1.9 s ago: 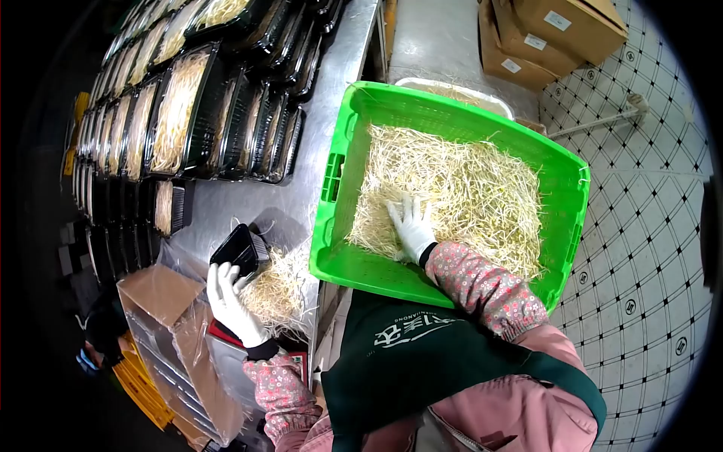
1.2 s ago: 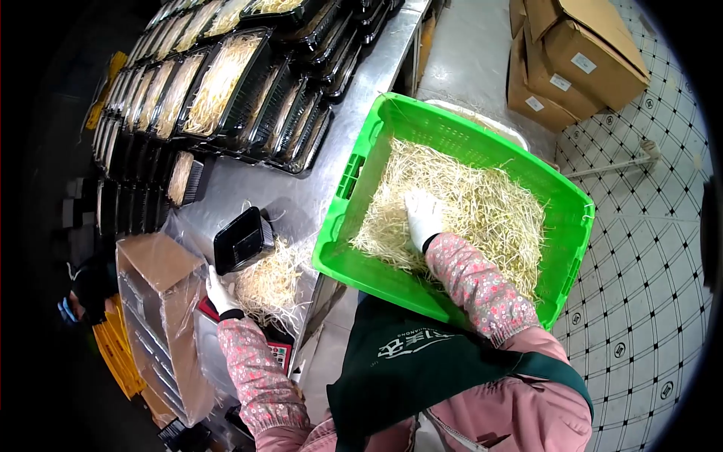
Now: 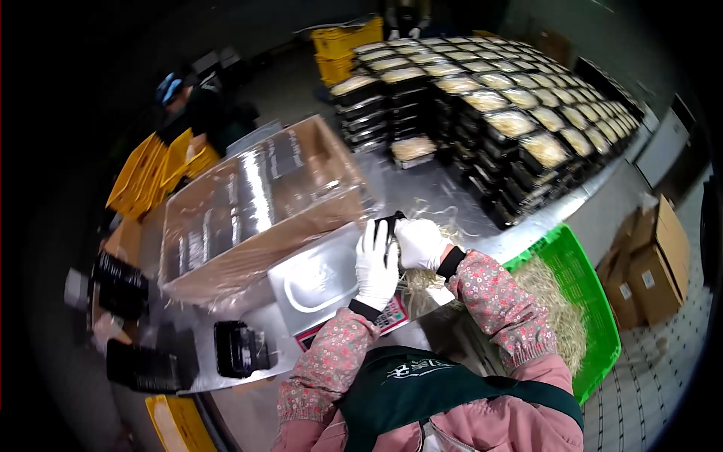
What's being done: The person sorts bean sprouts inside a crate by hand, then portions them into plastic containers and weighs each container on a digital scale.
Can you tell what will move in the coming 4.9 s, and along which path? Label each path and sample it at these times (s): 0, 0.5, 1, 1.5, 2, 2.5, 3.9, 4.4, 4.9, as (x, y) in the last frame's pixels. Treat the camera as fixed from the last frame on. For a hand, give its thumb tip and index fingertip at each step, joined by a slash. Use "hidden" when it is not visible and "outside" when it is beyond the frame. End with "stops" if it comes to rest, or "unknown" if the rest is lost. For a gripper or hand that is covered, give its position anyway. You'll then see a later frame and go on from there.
black plastic tray: (390, 235) (325, 273) (334, 268) stops
left hand: (392, 247)/(382, 223) (328, 276)/(313, 252) (331, 272)/(322, 253) (279, 279)/(263, 261) (321, 304)/(286, 262) (329, 305)/(286, 255) (340, 271)/(329, 247) (339, 272)/(313, 247) (231, 306)/(243, 294)
right hand: (398, 248)/(399, 232) (325, 288)/(317, 270) (364, 261)/(366, 253) (417, 209)/(418, 210) (397, 207)/(396, 204) (344, 261)/(331, 229) (321, 264)/(333, 238) (316, 174)/(317, 160) (315, 154)/(313, 152)

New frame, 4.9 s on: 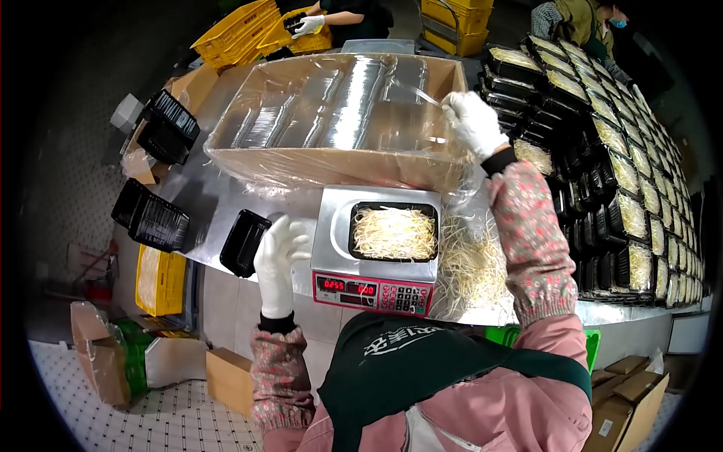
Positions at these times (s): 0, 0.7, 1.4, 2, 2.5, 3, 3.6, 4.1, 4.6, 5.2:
black plastic tray: (393, 232) (393, 232) (395, 234) (403, 236) (508, 195) (540, 152) stops
clear plastic lid: (416, 115) (393, 232) (395, 231) (404, 234) (509, 193) (542, 148) stops
black plastic tray: (244, 242) (244, 242) (244, 242) (244, 242) (244, 242) (244, 242) (244, 242) (237, 240) (358, 141) (522, 271)
handful of bean sprouts: (393, 232) (393, 232) (395, 234) (403, 236) (508, 195) (542, 149) stops
left hand: (265, 233)/(286, 218) (372, 243)/(363, 230) (359, 215)/(360, 205) (367, 255)/(362, 254) (419, 242)/(420, 221) (347, 239)/(324, 220) (445, 265)/(445, 232) (250, 255)/(248, 255) (371, 192)/(373, 186) (526, 306)/(538, 301)
right hand: (446, 110)/(446, 106) (437, 236)/(435, 222) (424, 207)/(424, 210) (435, 261)/(448, 263) (531, 192)/(537, 197) (553, 156)/(548, 163) (539, 241)/(533, 236) (493, 224)/(490, 218) (471, 299)/(469, 295) (509, 441)/(513, 437)

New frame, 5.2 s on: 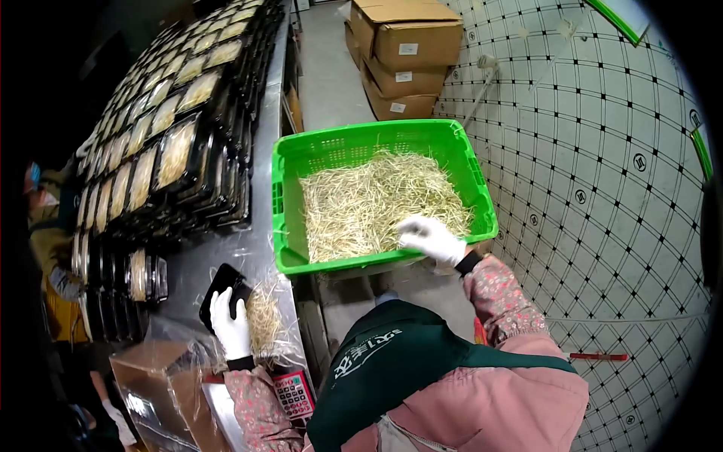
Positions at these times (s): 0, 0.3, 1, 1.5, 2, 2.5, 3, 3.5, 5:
clump of bean sprouts: hidden hidden hidden (402, 175) (387, 214) (407, 138) (479, 143) hidden hidden
clump of bean sprouts: hidden hidden hidden hidden hidden hidden hidden (395, 180) (444, 145)
left hand: (241, 301)/(232, 289) (381, 228)/(368, 231) (384, 212)/(402, 224) (376, 189)/(389, 201) (364, 201)/(363, 221) (397, 151)/(401, 154) (439, 122)/(435, 114) (394, 187)/(369, 163) (436, 162)/(428, 136)
right hand: (402, 240)/(400, 230) (416, 168)/(431, 157) (402, 207)/(406, 186) (409, 219)/(404, 182) (420, 160)/(432, 158) (415, 147)/(419, 130) (491, 168)/(489, 156) (396, 165)/(406, 153) (458, 150)/(461, 124)

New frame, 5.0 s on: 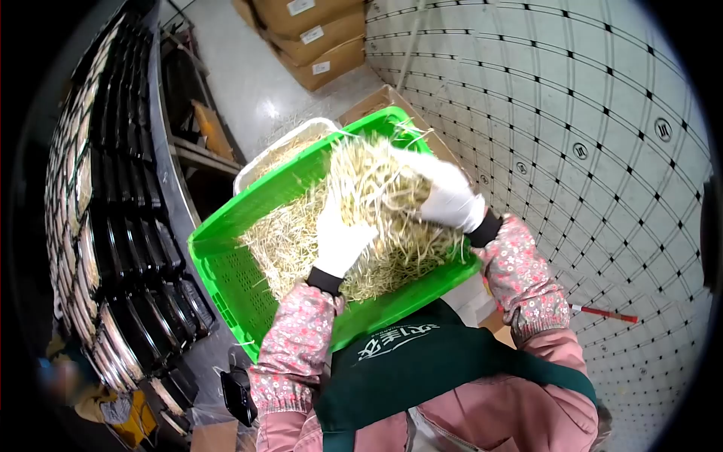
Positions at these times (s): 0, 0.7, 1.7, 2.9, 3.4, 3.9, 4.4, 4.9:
clump of bean sprouts: (378, 190) (449, 138) hidden hidden hidden hidden hidden hidden
clump of bean sprouts: hidden hidden hidden hidden (389, 237) (414, 139) hidden hidden
left hand: (374, 223)/(349, 179) (370, 147)/(369, 126) (385, 288)/(371, 247) (354, 214)/(351, 200) (301, 281)/(293, 270) (292, 291)/(286, 285) (306, 280)/(301, 272) (359, 257)/(357, 254)
right hand: (401, 202)/(394, 154) (482, 157)/(483, 137) (413, 259)/(377, 243) (428, 195)/(420, 174) (400, 259)/(379, 251) (428, 132)/(420, 112) (373, 155)/(368, 141) (344, 185)/(361, 163)

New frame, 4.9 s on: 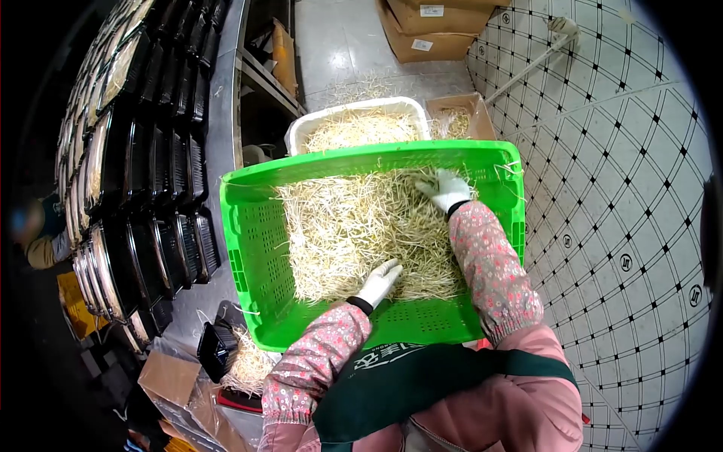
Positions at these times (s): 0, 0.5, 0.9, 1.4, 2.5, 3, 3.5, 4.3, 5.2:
clump of bean sprouts: hidden (408, 228) (395, 228) (355, 221) (337, 268) (376, 239) (370, 260) (342, 237) (368, 235)
left hand: (401, 267)/(396, 259) (385, 243)/(396, 258) (372, 242)/(393, 237) (323, 248)/(344, 237) (323, 286)/(328, 273) (354, 245)/(351, 243) (350, 273)/(350, 253) (339, 245)/(337, 236) (347, 254)/(349, 204)
right hand: (418, 188)/(441, 172) (409, 229)/(431, 212) (403, 266)/(418, 226) (362, 297)/(375, 245) (357, 295)/(367, 260) (386, 242)/(402, 215) (389, 260)/(399, 224) (349, 253)/(361, 235) (393, 255)/(378, 198)

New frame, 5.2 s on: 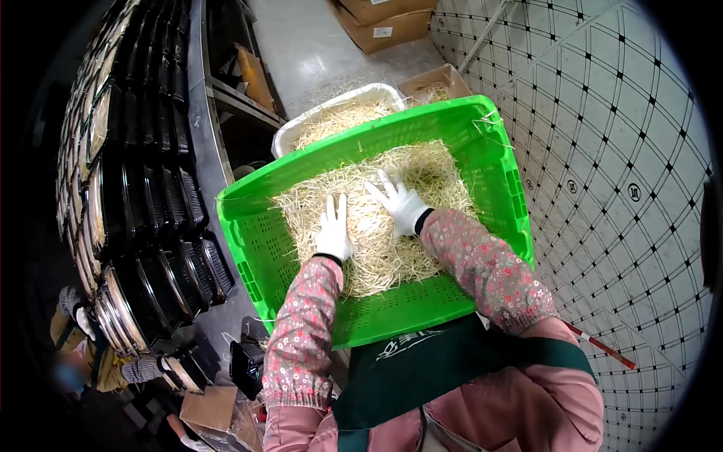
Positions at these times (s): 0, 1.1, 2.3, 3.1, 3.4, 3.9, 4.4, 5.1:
black plastic tray: (246, 367) (246, 367) (246, 367) (249, 359) (248, 356) (251, 378) (273, 444) (298, 444)
handful of bean sprouts: hidden hidden hidden (364, 237) (360, 232) (293, 333) (293, 414) outside
left hand: (352, 244)/(342, 194) (372, 242)/(364, 191) (252, 354)/(246, 345) (241, 399)/(247, 396) (241, 392)/(252, 387) (248, 415)/(244, 414) outside outside
right hand: (397, 235)/(368, 182) (406, 241)/(388, 190) (378, 295)/(352, 243) (376, 254)/(356, 219) (373, 246)/(358, 217) (321, 344)/(289, 320) outside outside

